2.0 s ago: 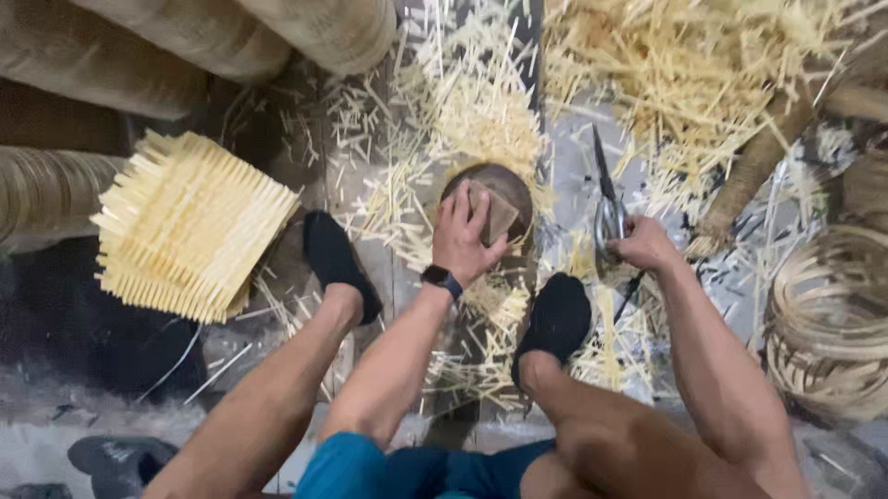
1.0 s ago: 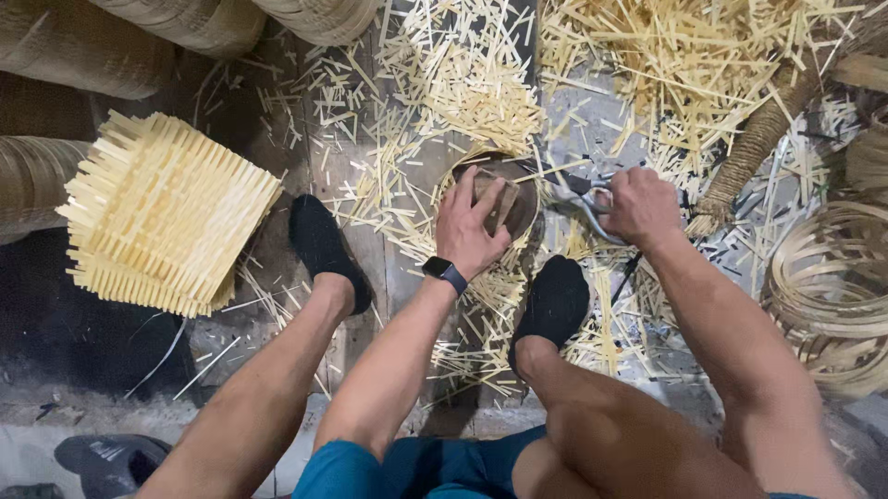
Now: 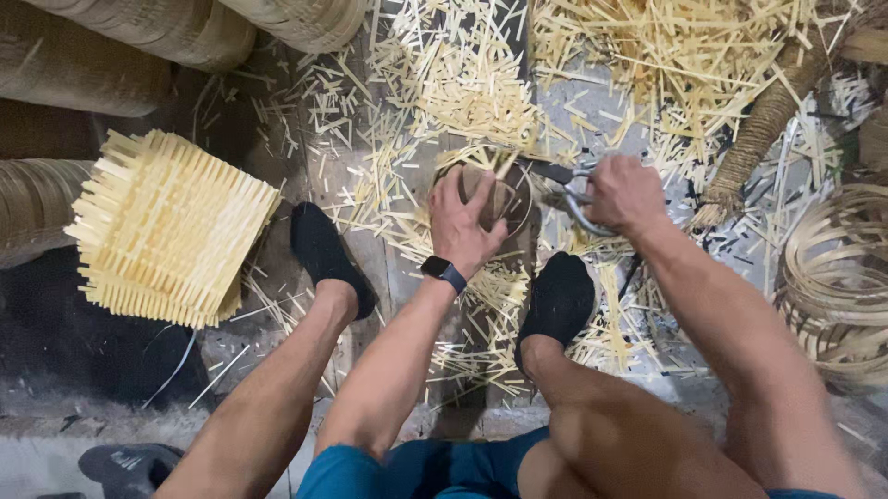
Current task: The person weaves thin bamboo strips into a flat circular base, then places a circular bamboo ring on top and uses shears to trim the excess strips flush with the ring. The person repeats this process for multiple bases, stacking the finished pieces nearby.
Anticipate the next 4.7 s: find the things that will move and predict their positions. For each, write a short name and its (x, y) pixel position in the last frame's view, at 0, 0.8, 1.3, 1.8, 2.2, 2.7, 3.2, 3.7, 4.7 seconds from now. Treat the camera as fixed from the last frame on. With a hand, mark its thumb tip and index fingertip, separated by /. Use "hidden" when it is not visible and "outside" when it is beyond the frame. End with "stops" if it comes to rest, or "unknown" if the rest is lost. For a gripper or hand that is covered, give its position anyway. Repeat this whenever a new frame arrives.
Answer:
large metal shears: (566, 176) (568, 174) (552, 171) (557, 176) (561, 170) (627, 135) stops
round wooden mold with block handle: (486, 198) (485, 190) (491, 194) (484, 195) (492, 198) (501, 215) (499, 212) (503, 210) (535, 211)
round woven bamboo tray: (486, 195) (485, 188) (491, 191) (485, 195) (492, 198) (500, 214) (499, 210) (503, 210) (523, 188)
left hand: (501, 222)/(493, 168) (504, 223)/(487, 164) (492, 240)/(510, 184) (511, 222)/(482, 159) (500, 248)/(509, 181) (480, 170)/(477, 166) (448, 183)/(442, 195) (458, 216)/(453, 216) (517, 194)/(511, 167)
right hand: (576, 192)/(613, 183) (587, 183)/(610, 169) (575, 196)/(618, 171) (582, 195)/(612, 181) (595, 189)/(615, 182) (553, 197)/(568, 194) (541, 216)/(546, 213) (543, 222)/(547, 230) (526, 223)/(549, 197)

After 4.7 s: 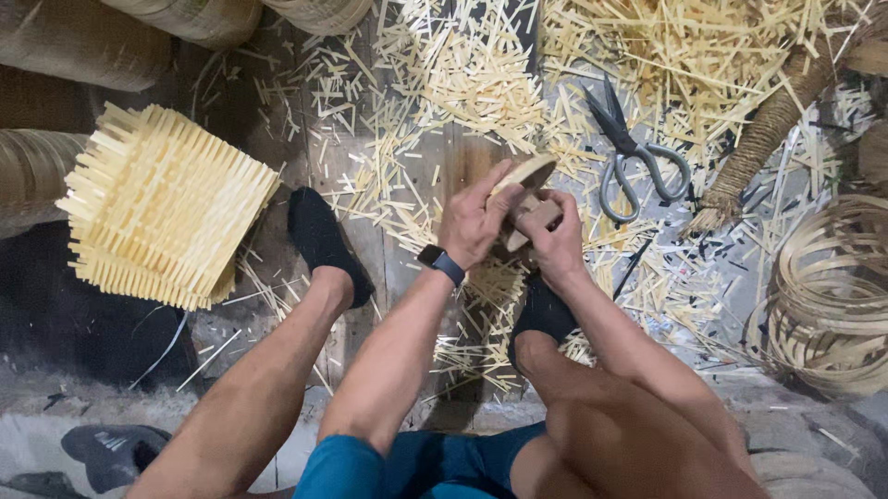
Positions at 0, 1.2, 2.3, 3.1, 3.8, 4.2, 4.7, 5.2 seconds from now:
round wooden mold with block handle: (527, 208) (618, 201) (604, 182) (474, 175) hidden hidden hidden hidden
round woven bamboo tray: (516, 186) outside outside stops
woven bamboo mat: (171, 201) (171, 201) (171, 201) (177, 160) (464, 173) (471, 160) stops
left hand: (511, 189)/(505, 164) outside (349, 25)/outside (237, 178)/(233, 175) (459, 220)/(462, 210) (431, 178)/(426, 172) (431, 168)/(424, 165) (425, 196)/(411, 212)
right hand: (518, 220)/(541, 196) (601, 213)/(649, 180) (599, 183)/(626, 165) (510, 177)/(505, 180) (530, 163)/(534, 170) (527, 159)/(533, 152) (530, 146)/(540, 141) (528, 153)/(538, 152)

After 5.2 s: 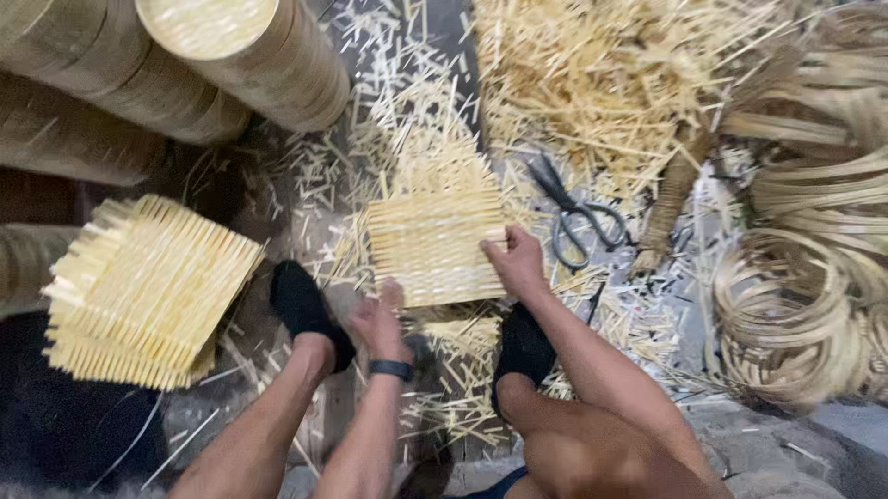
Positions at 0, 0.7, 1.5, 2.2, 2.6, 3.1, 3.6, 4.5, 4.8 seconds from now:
thin bamboo ring: outside outside outside (782, 233) (605, 317) (468, 440) (389, 349) (407, 267) (416, 268)
thin bamboo ring: hidden hidden hidden (734, 226) (683, 272) hidden hidden (662, 269) (662, 269)
left hand: (398, 286)/(386, 301) (431, 303)/(433, 302) (488, 334)/(482, 323) (504, 324)/(499, 311) (535, 280)/(542, 259) (438, 254)/(465, 264) (384, 235)/(424, 245) (369, 247)/(369, 240) (386, 262)/(382, 256)
right hand: (487, 241)/(496, 239) (473, 247)/(490, 240) (875, 374)/outside (710, 265)/(726, 269) (568, 261)/(570, 256) (466, 307)/(467, 298) (438, 257)/(449, 221) (473, 236)/(479, 232) (474, 241)/(481, 231)

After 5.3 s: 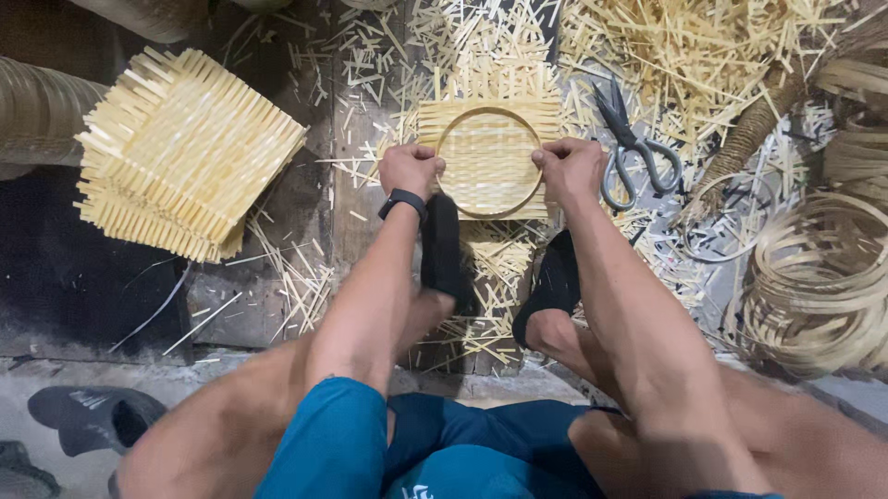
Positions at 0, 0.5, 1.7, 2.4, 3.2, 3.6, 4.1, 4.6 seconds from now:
large metal shears: (627, 141) (627, 141) (627, 141) (627, 141) (609, 149) (608, 189) (573, 163) (566, 165)
round wooden mold with block handle: hidden hidden hidden hidden (478, 151) (497, 159) (506, 161) (510, 176)
woven bamboo mat: (488, 159) (488, 159) (495, 152) (489, 165) (476, 149) (495, 158) (505, 158) (507, 169)
thin bamboo ring: (488, 162) (488, 165) (495, 155) (490, 165) (478, 151) (497, 159) (506, 161) (509, 175)
left hand: (439, 165)/(430, 154) (439, 167)/(430, 160) (485, 99)/(487, 101) (487, 112)/(478, 110) (511, 181)/(461, 124) (504, 195)/(502, 143) (512, 191)/(495, 137) (506, 202)/(514, 147)
right hand: (538, 156)/(546, 150) (535, 159)/(542, 153) (509, 97)/(512, 96) (655, 60)/(668, 88) (616, 197)/(638, 174) (591, 204)/(616, 203) (582, 175)/(603, 165) (578, 190)/(610, 167)

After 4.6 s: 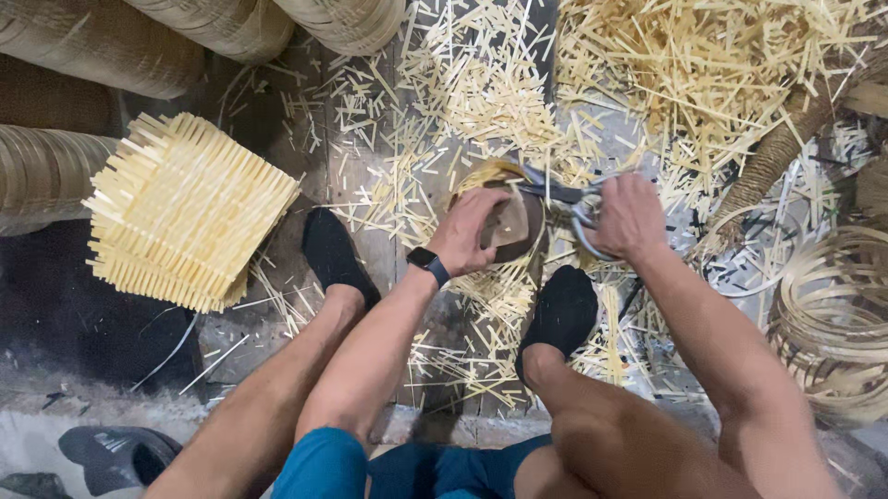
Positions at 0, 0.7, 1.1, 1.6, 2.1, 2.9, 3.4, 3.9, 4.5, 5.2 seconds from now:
large metal shears: (569, 197) (580, 196) (577, 197) (565, 192) (566, 193) (577, 202) (591, 204) (641, 173) stops
woven bamboo mat: (498, 212) (498, 214) (494, 209) (504, 216) (501, 216) (502, 223) (507, 222) (514, 227) (508, 230) (508, 219)
left hand: (499, 245)/(503, 193) (504, 253)/(493, 189) (520, 242)/(470, 187) (499, 250)/(498, 186) (496, 247)/(496, 182) (496, 260)/(514, 190) (500, 261)/(525, 194) (507, 183)/(504, 179) (468, 229)/(465, 231) (487, 247)/(493, 257)
right hand: (583, 221)/(617, 197) (589, 211)/(617, 196) (590, 215)/(618, 189) (592, 213)/(624, 201) (584, 211)/(613, 196) (601, 213)/(622, 208) (602, 221)/(619, 220) (563, 220)/(571, 208) (552, 242)/(550, 248) (545, 248)/(547, 256)

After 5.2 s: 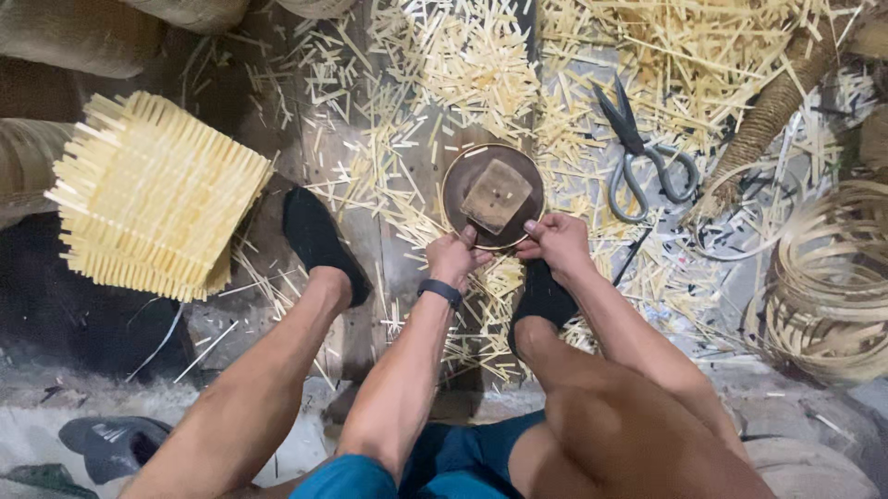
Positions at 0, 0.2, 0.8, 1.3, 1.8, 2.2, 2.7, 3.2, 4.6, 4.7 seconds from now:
round wooden mold with block handle: (494, 195) (494, 200) (577, 192) (623, 188) (626, 180) (625, 176) (596, 175) (454, 197) hidden hidden
woven bamboo mat: (493, 197) (488, 200) (474, 207) (455, 182) (393, 113) (319, 32) outside hidden hidden hidden
thin bamboo ring: (493, 197) (488, 200) (474, 207) (455, 182) (393, 113) (319, 32) outside hidden hidden hidden
woven bamboo mat: (161, 191) (161, 191) (161, 191) (161, 191) (161, 191) (161, 191) (161, 191) (161, 191) (472, 188) (466, 192)
left hand: (472, 226)/(480, 237) (461, 229)/(462, 230) (429, 176)/(432, 201) (492, 227)/(495, 199) outside outside (339, 16)/outside (306, 207)/(294, 171) (424, 206)/(415, 198) (424, 207)/(415, 196)
right hand: (532, 225)/(534, 233) (548, 207)/(550, 205) (594, 200)/(601, 169) (604, 191)/(670, 162) (604, 185)/(670, 155) (602, 185)/(671, 154) (616, 173)/(624, 151) (487, 210)/(489, 230) (523, 198)/(536, 183) (565, 192)/(586, 179)

